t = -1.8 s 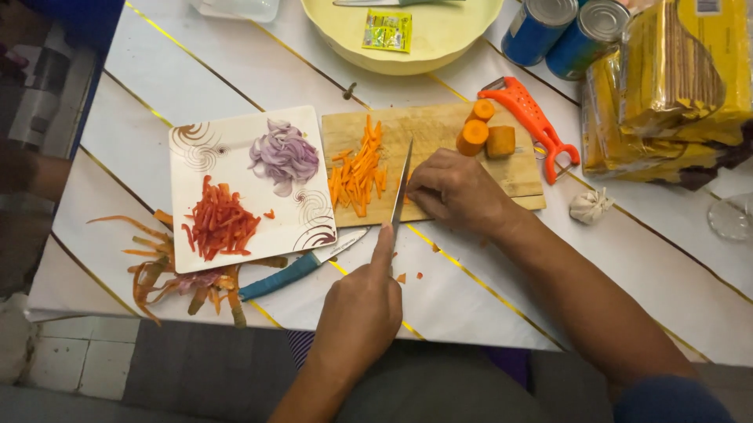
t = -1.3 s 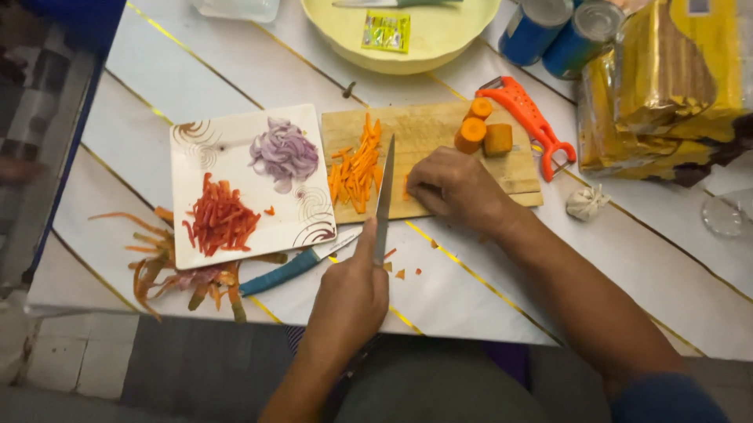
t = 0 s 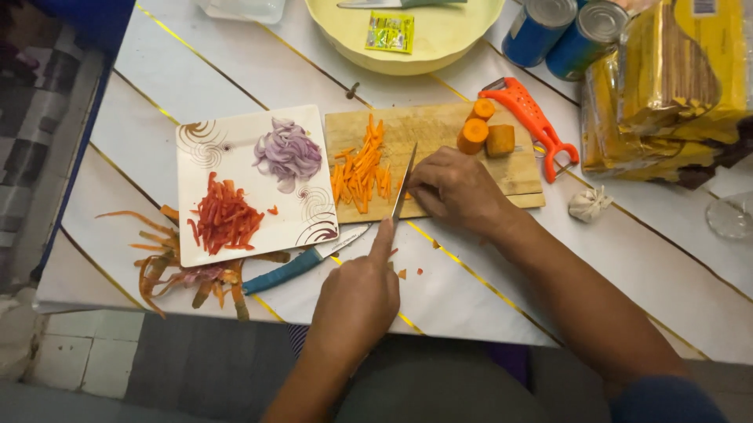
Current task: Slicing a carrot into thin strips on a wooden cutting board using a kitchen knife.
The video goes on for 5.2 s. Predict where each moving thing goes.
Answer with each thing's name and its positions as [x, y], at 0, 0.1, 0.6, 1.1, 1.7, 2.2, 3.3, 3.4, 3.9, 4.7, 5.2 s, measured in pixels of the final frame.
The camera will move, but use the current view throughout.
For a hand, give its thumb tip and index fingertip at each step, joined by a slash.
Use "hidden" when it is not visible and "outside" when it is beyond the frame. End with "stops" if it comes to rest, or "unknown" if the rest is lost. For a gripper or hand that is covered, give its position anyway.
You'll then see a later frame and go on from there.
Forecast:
long kitchen knife: [399, 202] [395, 199] [368, 190] [368, 190] [378, 200] [354, 187] [361, 193] [365, 193] [357, 194] [386, 217] [382, 222]
pile of thin carrot strips: [360, 170] [360, 170] [360, 170] [360, 170] [357, 171] [358, 172] [333, 170] [348, 168] stops
left hand: [382, 272]/[386, 221] [383, 271]/[386, 216] [365, 265]/[360, 208] [360, 268]/[357, 211] [367, 274]/[368, 219] [355, 263]/[343, 210] [353, 265]/[357, 211] [358, 265]/[362, 212] [355, 265]/[349, 215] [378, 275]/[376, 228] [374, 280]/[372, 228]
right hand: [410, 185]/[409, 189] [410, 186]/[411, 189] [411, 191]/[409, 183] [390, 182]/[390, 175] [421, 166]/[414, 165] [425, 186]/[416, 186] [395, 175]/[364, 177] [376, 183]/[361, 182] [414, 159]/[381, 156] [458, 217]/[444, 190] [458, 207]/[442, 179]

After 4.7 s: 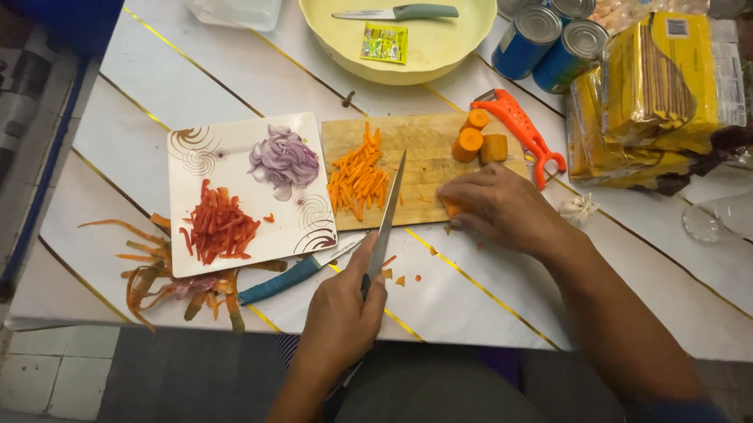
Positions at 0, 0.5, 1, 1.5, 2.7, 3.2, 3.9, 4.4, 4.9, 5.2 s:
long kitchen knife: [386, 223] [382, 228] [412, 245] [373, 227] [409, 252] [396, 248] [401, 259] [411, 249] [386, 254] [384, 252]
stack of carrot slabs: [453, 206] [452, 198] [457, 196] [440, 198] [448, 197] [452, 198] [454, 193] [484, 196] [464, 201] [452, 202]
left hand: [379, 281]/[375, 234] [375, 286]/[372, 234] [402, 301]/[398, 253] [367, 281]/[359, 232] [394, 307]/[393, 259] [381, 307]/[383, 260] [389, 315]/[386, 263] [397, 304]/[396, 258] [374, 314]/[372, 264] [372, 314]/[369, 265]
right hand: [455, 222]/[441, 196] [454, 213]/[439, 185] [459, 217]/[459, 179] [430, 207]/[439, 194] [435, 211]/[445, 188] [464, 187]/[459, 175] [451, 208]/[473, 188] [474, 207]/[482, 185] [480, 195]/[474, 185] [465, 213]/[457, 202]

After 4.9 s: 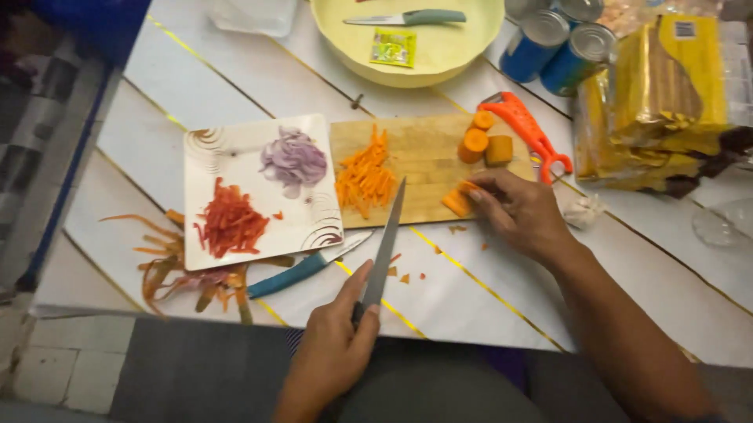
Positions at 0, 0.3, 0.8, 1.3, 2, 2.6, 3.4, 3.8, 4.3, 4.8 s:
long kitchen knife: [385, 251] [383, 250] [393, 255] [414, 266] [400, 265] [386, 261] [410, 258] [392, 240] [413, 242] [413, 237]
stack of carrot slabs: [460, 200] [448, 201] [452, 201] [456, 202] [453, 202] [444, 204] [435, 204] stops
left hand: [374, 309]/[372, 261] [372, 308]/[369, 263] [380, 316]/[378, 266] [405, 324]/[402, 275] [389, 326]/[388, 276] [376, 323]/[373, 275] [405, 315]/[398, 268] [391, 298]/[380, 250] [408, 302]/[400, 254] [410, 299]/[401, 252]
right hand: [475, 193]/[469, 184] [460, 211]/[452, 200] [466, 204]/[466, 191] [446, 216]/[461, 193] [444, 207]/[452, 196] [438, 225]/[446, 193] [431, 231]/[433, 192] [433, 230]/[435, 191] [442, 224]/[448, 195] [431, 225]/[443, 201]

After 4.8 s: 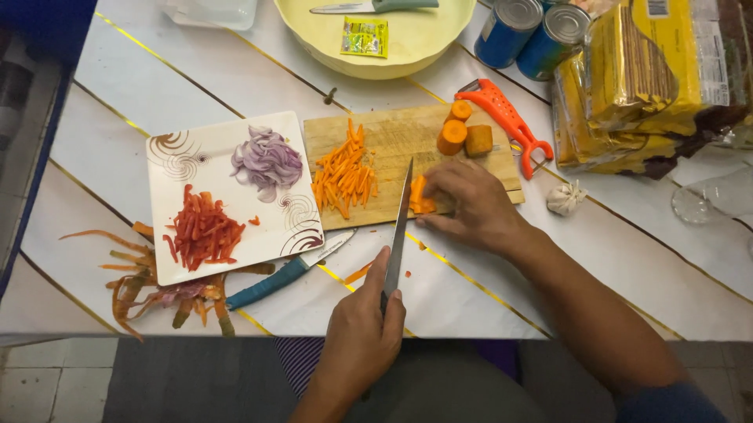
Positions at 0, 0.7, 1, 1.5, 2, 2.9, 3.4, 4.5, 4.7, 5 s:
long kitchen knife: [398, 235] [395, 239] [391, 239] [377, 234] [370, 232] [376, 227] [374, 228] [374, 230] [378, 233] [381, 237]
stack of carrot slabs: [421, 196] [423, 195] [422, 194] [399, 183] [397, 186] [394, 181] [393, 181] [394, 181] [398, 181] [400, 182]
left hand: [396, 299]/[387, 250] [392, 301]/[381, 252] [386, 303]/[378, 254] [378, 293]/[365, 246] [367, 291]/[357, 245] [378, 288]/[363, 239] [374, 289]/[362, 242] [373, 294]/[360, 246] [378, 299]/[365, 251] [382, 305]/[367, 256]
right hand: [416, 222]/[428, 196] [428, 221]/[428, 194] [418, 217]/[425, 195] [395, 204]/[400, 183] [395, 213]/[391, 178] [399, 199]/[399, 184] [394, 199]/[396, 184] [402, 205]/[405, 181] [402, 207]/[400, 182] [405, 201]/[404, 182]

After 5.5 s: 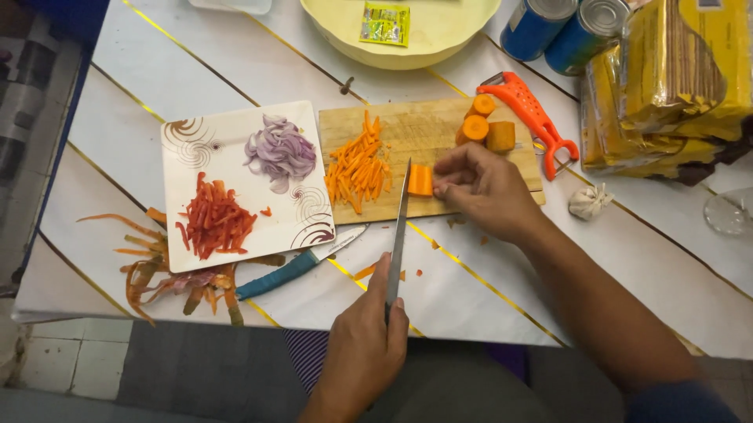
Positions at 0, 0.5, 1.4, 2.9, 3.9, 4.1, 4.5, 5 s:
long kitchen knife: [399, 236] [399, 236] [393, 234] [391, 212] [396, 215] [402, 216] [404, 214] [401, 206]
left hand: [398, 305]/[384, 254] [397, 306]/[385, 255] [392, 302]/[377, 253] [393, 278]/[379, 229] [396, 278]/[384, 229] [403, 279]/[390, 229] stops
right hand: [436, 188]/[440, 172] [419, 206]/[420, 181] [416, 197]/[420, 187] [420, 196]/[419, 185] [419, 198]/[422, 184] [418, 198]/[420, 185] [421, 195]/[425, 184] [419, 196]/[418, 184]

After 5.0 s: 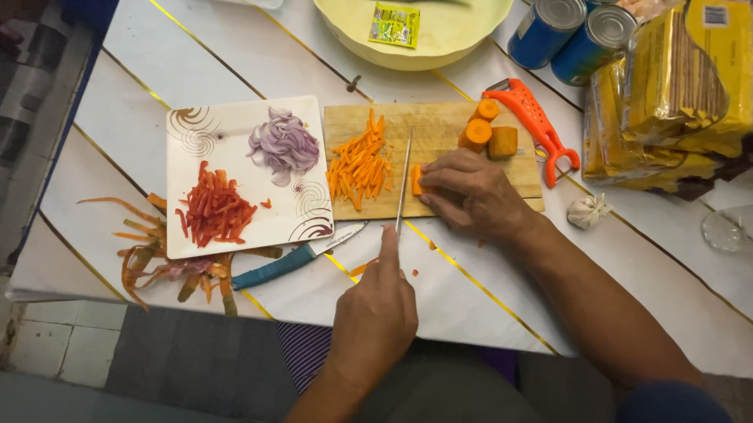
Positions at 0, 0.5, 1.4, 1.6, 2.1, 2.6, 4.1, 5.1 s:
long kitchen knife: [401, 204] [414, 204] [416, 204] [417, 204] [415, 201] [412, 197] [411, 204] [418, 197]
left hand: [400, 279]/[389, 230] [413, 287]/[402, 231] [413, 292]/[406, 227] [415, 292]/[406, 224] [410, 281]/[403, 216] [411, 264]/[398, 211] [411, 272]/[396, 214] [416, 276]/[408, 215]
right hand: [420, 196]/[420, 184] [421, 195]/[420, 184] [424, 195]/[425, 188] [425, 194]/[427, 189] [426, 195]/[428, 189] stops

